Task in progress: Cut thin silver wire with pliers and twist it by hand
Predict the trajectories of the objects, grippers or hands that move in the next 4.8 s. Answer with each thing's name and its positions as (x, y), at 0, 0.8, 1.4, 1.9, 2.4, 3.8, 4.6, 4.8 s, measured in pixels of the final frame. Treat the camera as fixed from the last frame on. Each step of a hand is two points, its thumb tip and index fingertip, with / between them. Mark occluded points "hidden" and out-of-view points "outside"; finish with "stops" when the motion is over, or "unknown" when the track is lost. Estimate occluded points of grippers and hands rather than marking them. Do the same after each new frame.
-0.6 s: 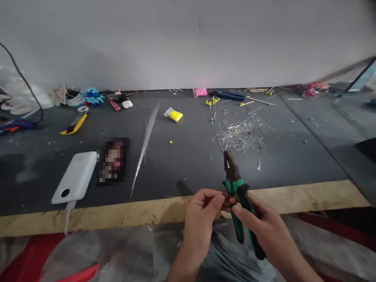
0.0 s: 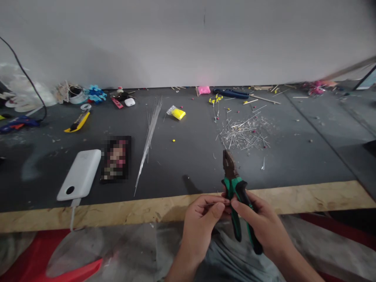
green and black pliers: (237, 193) (231, 211) (227, 214) (226, 212) (226, 213) (232, 253) (236, 265) (235, 266)
single thin silver wire: hidden (170, 185) (170, 187) (168, 192) (166, 200) (198, 212) (201, 209) (198, 208)
left hand: (225, 204)/(225, 204) (187, 179)/(190, 180) (187, 179)/(190, 180) (186, 181)/(190, 182) (193, 181)/(195, 181) (194, 208)/(198, 210) (201, 227)/(206, 231) (199, 225)/(204, 228)
right hand: (231, 199)/(227, 202) (229, 233)/(225, 228) (229, 235)/(228, 237) (228, 233)/(225, 234) (230, 232)/(226, 235) outside outside outside

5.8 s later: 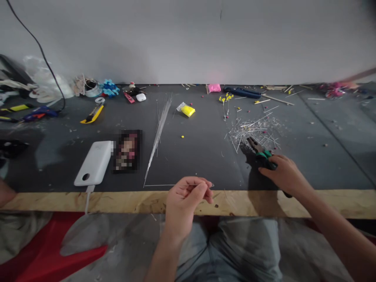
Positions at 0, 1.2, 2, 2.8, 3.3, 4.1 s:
single thin silver wire: (179, 185) (194, 190) (195, 196) (203, 190) (204, 192) (197, 184)
left hand: (205, 183)/(206, 187) (228, 196)/(229, 200) (227, 200)/(231, 202) (226, 200)/(230, 208) (226, 199)/(230, 205) (229, 196)/(231, 204)

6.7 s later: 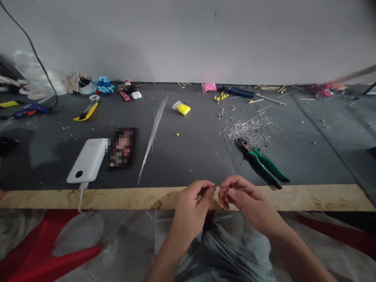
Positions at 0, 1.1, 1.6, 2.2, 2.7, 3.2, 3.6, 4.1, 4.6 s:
single thin silver wire: (217, 186) hidden hidden hidden (228, 164) (237, 162) (243, 159) stops
right hand: (227, 188)/(224, 191) (249, 223)/(252, 229) (265, 221)/(268, 229) (244, 175)/(247, 183) (216, 146)/(217, 151) (217, 149)/(221, 154) stops

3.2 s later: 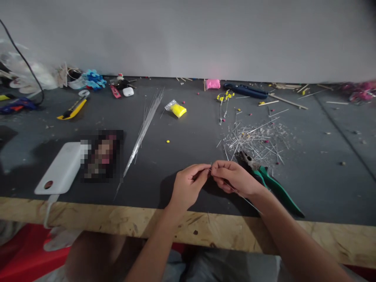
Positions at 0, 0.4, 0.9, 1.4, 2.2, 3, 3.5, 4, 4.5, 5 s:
single thin silver wire: (235, 190) (243, 187) (242, 188) (240, 187) (228, 166) (236, 168) stops
left hand: (207, 171)/(212, 167) (208, 173)/(214, 166) (209, 173)/(215, 168) (208, 173)/(214, 170) (205, 169)/(208, 168) (204, 168)/(211, 166) (204, 171)/(213, 168) (205, 174)/(211, 173) (203, 173)/(210, 175) (202, 173)/(209, 180)
right hand: (210, 170)/(215, 176) (213, 168)/(219, 175) (213, 168)/(218, 175) (211, 169)/(216, 175) (211, 164)/(211, 163) (211, 169)/(209, 169) stops

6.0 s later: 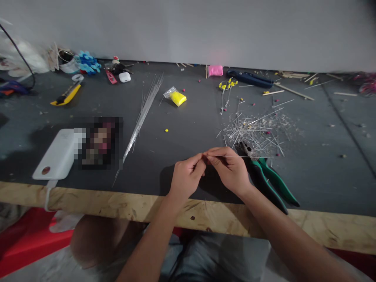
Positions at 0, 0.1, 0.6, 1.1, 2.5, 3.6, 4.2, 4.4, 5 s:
single thin silver wire: (235, 157) (235, 157) (235, 160) (233, 165) (232, 161) (228, 180) (226, 185) (224, 185) (206, 154)
left hand: (201, 161)/(206, 170) (201, 161)/(205, 172) (203, 159)/(205, 171) (201, 157)/(207, 164) (203, 157)/(205, 157) (201, 158)/(203, 167) (199, 158)/(204, 162) (197, 157)/(204, 159) (202, 158)/(207, 155)
right hand: (210, 158)/(209, 157) (210, 158)/(208, 158) (209, 158)/(207, 157) (208, 159)/(206, 158) (208, 159)/(208, 158) (207, 166)/(205, 164) (205, 167)/(203, 167) (204, 168)/(202, 168) (216, 154)/(216, 153)

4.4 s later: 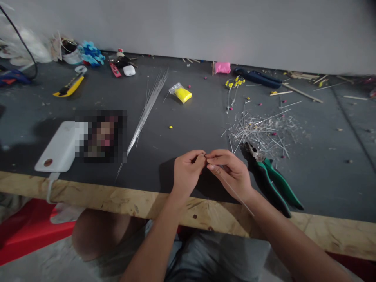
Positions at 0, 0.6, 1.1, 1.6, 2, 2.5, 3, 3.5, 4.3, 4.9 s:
single thin silver wire: (229, 185) (212, 152) stops
left hand: (202, 156)/(208, 157) (207, 156)/(212, 153) (210, 156)/(213, 150) (210, 155)/(212, 153) (211, 154)/(210, 154) (211, 156)/(212, 156) (212, 157)/(214, 157) (211, 156)/(211, 153) (211, 156)/(212, 155) (211, 157)/(213, 158)
right hand: (209, 167)/(207, 166) (222, 154)/(222, 152) (225, 149)/(224, 148) (222, 150)/(221, 151) (219, 151)/(220, 151) (221, 150)/(220, 150) stops

